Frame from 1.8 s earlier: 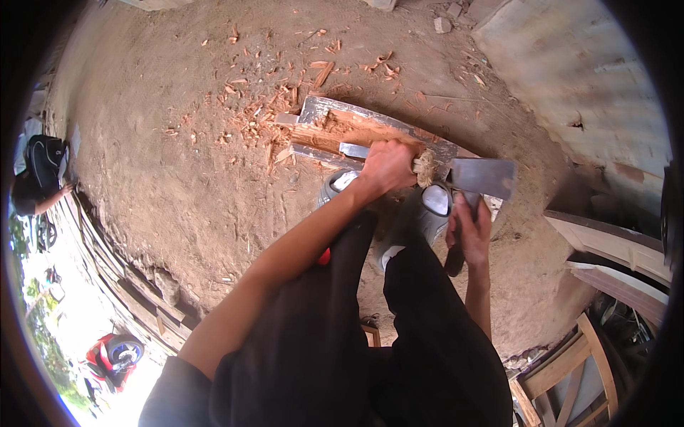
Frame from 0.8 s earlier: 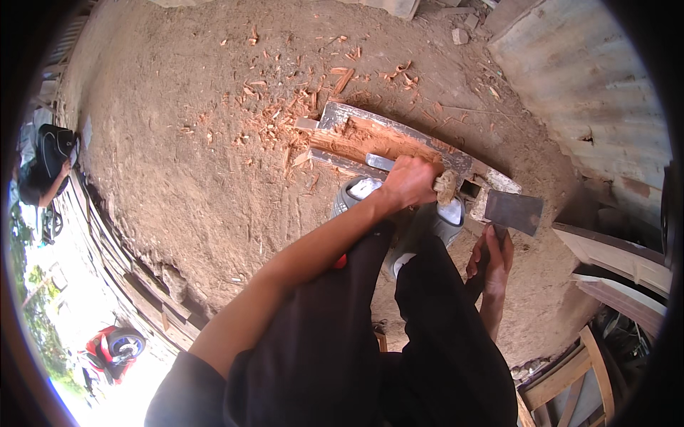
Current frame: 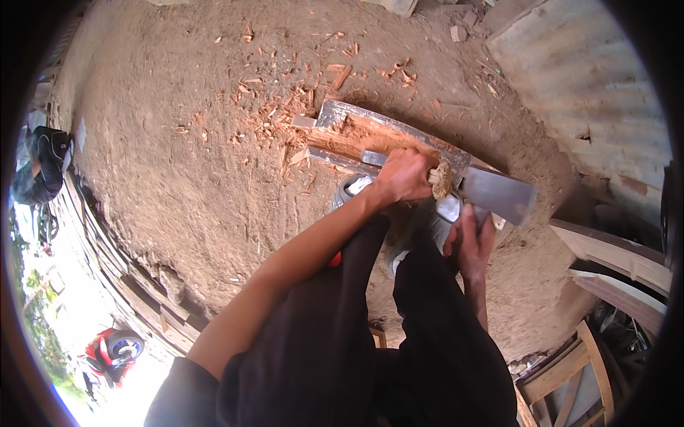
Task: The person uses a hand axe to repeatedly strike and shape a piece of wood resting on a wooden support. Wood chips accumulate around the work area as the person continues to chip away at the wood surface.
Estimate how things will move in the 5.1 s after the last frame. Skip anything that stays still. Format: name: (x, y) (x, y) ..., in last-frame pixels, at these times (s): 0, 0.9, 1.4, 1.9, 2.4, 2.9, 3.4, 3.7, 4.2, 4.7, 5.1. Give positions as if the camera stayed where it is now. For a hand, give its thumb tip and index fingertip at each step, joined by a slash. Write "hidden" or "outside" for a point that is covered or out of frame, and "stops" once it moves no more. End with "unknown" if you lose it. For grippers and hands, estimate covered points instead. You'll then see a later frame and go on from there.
hand axe with dark handle: (486, 206) (464, 198) (478, 196) (472, 190) (468, 195) (488, 196) (465, 194) (454, 191) (458, 192) (474, 185) (485, 180)
chisel with frayed wooden handle: (409, 170) (395, 160) (392, 159) (390, 158) (390, 159) (385, 162) (389, 157) (383, 157) (377, 149) stops
left hand: (427, 182)/(429, 171) (411, 170)/(418, 154) (405, 169)/(414, 155) (403, 169)/(409, 156) (404, 170)/(409, 159) (405, 177)/(408, 162) (402, 168)/(406, 155) (398, 168)/(403, 155) (396, 159)/(396, 147) stops
right hand: (469, 208)/(461, 216) (450, 206)/(447, 212) (457, 197)/(451, 207) (455, 192)/(448, 203) (449, 196)/(445, 202) (475, 198)/(465, 202) (449, 200)/(446, 206) (440, 200)/(439, 208) (440, 199)/(438, 204) (447, 185)/(442, 189) (449, 175)/(441, 180)

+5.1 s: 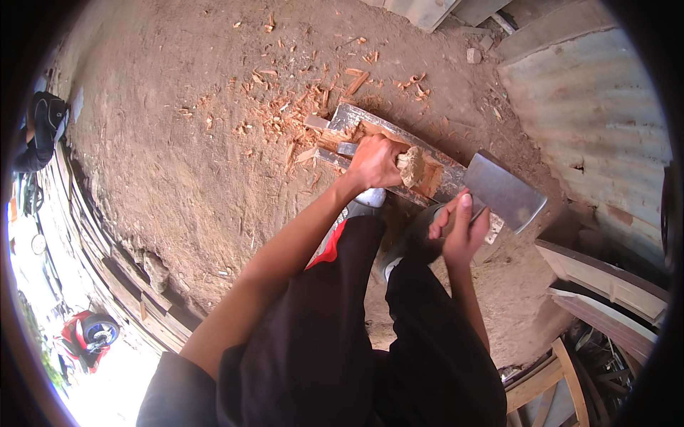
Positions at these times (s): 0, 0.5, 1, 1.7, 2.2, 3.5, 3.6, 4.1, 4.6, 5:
hand axe with dark handle: (487, 201) (446, 191) (446, 193) (486, 217) (490, 228) (461, 197) (464, 197) (503, 241) (501, 254) (504, 257)
chisel with frayed wooden handle: (383, 159) (378, 161) (368, 160) (404, 177) (350, 136) (386, 154) (381, 154) (423, 189) (456, 224) (442, 214)
left hand: (398, 169)/(398, 158) (392, 171)/(397, 161) (385, 171)/(388, 161) (428, 191)/(425, 175) (368, 111)/(362, 124) (409, 149)/(398, 155) (405, 149)/(397, 154) (446, 192)/(438, 189) (468, 239)/(477, 227) (452, 236)/(457, 224)
right hand: (455, 194)/(446, 197) (437, 195)/(434, 201) (430, 198)/(429, 206) (471, 219)/(461, 218) (475, 241)/(474, 224) (454, 214)/(470, 199) (454, 213)/(464, 202) (488, 245)/(493, 234) (488, 260)/(487, 249) (492, 263)/(490, 251)

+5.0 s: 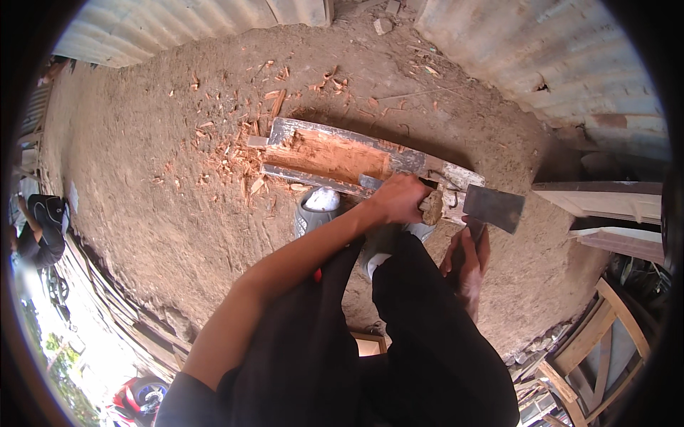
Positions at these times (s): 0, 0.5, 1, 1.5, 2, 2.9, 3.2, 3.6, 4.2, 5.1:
hand axe with dark handle: (483, 218) (486, 217) (469, 221) (466, 218) (483, 219) (445, 213) (466, 214) (471, 216) (462, 212) (474, 216)
chisel with frayed wooden handle: (404, 195) (401, 194) (402, 188) (398, 185) (399, 188) (384, 185) (397, 196) (399, 192) (396, 183) (402, 189)
left hand: (421, 214)/(424, 200) (419, 210)/(421, 198) (416, 201)/(420, 190) (414, 193)/(416, 183) (412, 198)/(415, 188) (407, 197)/(408, 185) (414, 214)/(416, 200) (416, 210)/(413, 196) (414, 194)/(414, 183) (416, 200)/(417, 190)
right hand: (468, 230)/(467, 217) (472, 226)/(470, 214) (450, 232)/(452, 221) (451, 229)/(452, 219) (454, 225)/(453, 215) (433, 226)/(436, 218) (449, 227)/(449, 218) (456, 228)/(454, 221) (449, 225)/(448, 217) (458, 225)/(456, 217)

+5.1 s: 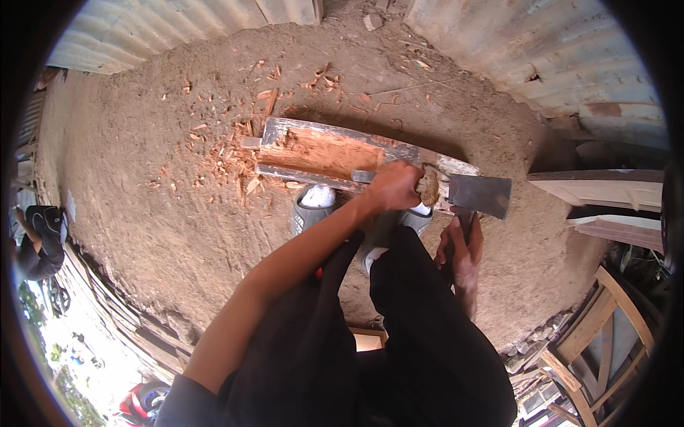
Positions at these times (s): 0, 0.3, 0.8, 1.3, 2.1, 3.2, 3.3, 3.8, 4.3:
hand axe with dark handle: (470, 207) (466, 209) (455, 207) (465, 205) (478, 203) (453, 202) (466, 201) (457, 197) (445, 196)
chisel with frayed wooden handle: (398, 183) (397, 180) (393, 179) (395, 180) (394, 179) (391, 179) (391, 178) (387, 178) (384, 178)
right hand: (455, 217)/(452, 209) (447, 221)/(447, 216) (444, 220)/(444, 215) (449, 214)/(449, 206) (454, 213)/(451, 209) (447, 217)/(445, 209) (451, 215)/(449, 206) (441, 213)/(440, 202) (438, 208)/(438, 199)

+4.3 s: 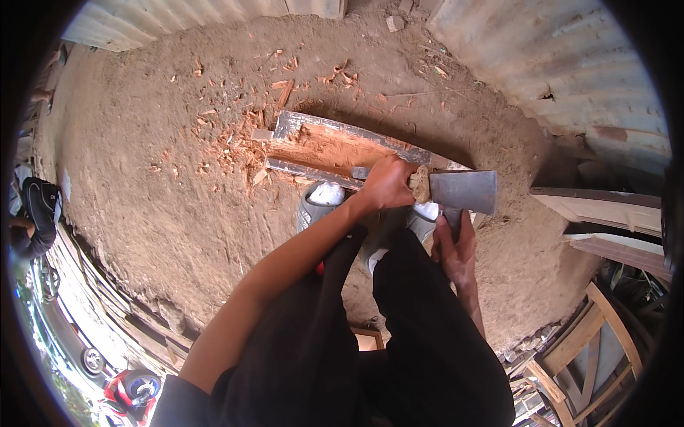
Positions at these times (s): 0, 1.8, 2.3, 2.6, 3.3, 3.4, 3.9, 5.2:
hand axe with dark handle: (456, 203) (469, 228) (453, 217) (440, 214) (464, 225) (464, 224) (480, 224) (488, 224)
chisel with frayed wooden handle: (394, 179) (390, 191) (385, 187) (376, 184) (379, 193) (357, 179) (410, 201) (407, 188)
left hand: (414, 189)/(413, 179) (411, 210)/(409, 198) (408, 204)/(405, 193) (404, 201)/(401, 191) (393, 213)/(396, 198) (377, 201)/(379, 185) (421, 220)/(426, 207) (423, 204)/(421, 193)
right hand: (449, 214)/(448, 205) (452, 229)/(454, 218) (438, 229)/(440, 223) (431, 228)/(435, 218) (449, 232)/(447, 225) (450, 232)/(448, 224) (469, 231)/(462, 221) (468, 230)/(463, 224)

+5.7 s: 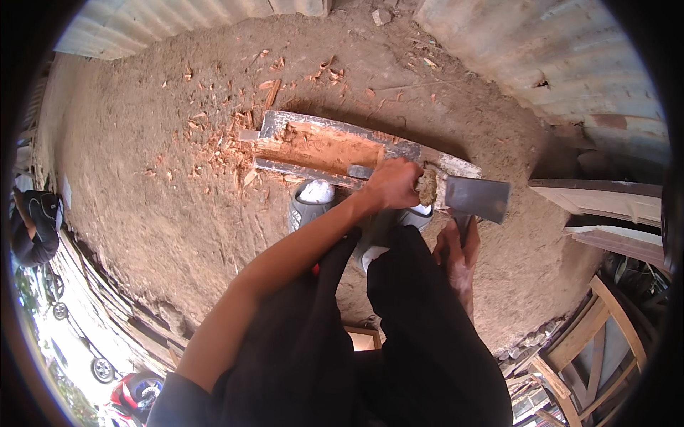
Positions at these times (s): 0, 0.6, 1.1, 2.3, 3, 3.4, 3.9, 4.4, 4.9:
right hand: (451, 221)/(449, 212) (458, 217)/(455, 207) (468, 219)/(462, 210) (447, 223)/(451, 211) (450, 220)/(453, 210) (455, 214)/(454, 206) (449, 218)/(446, 210) (459, 217)/(453, 208) (447, 222)/(447, 214)

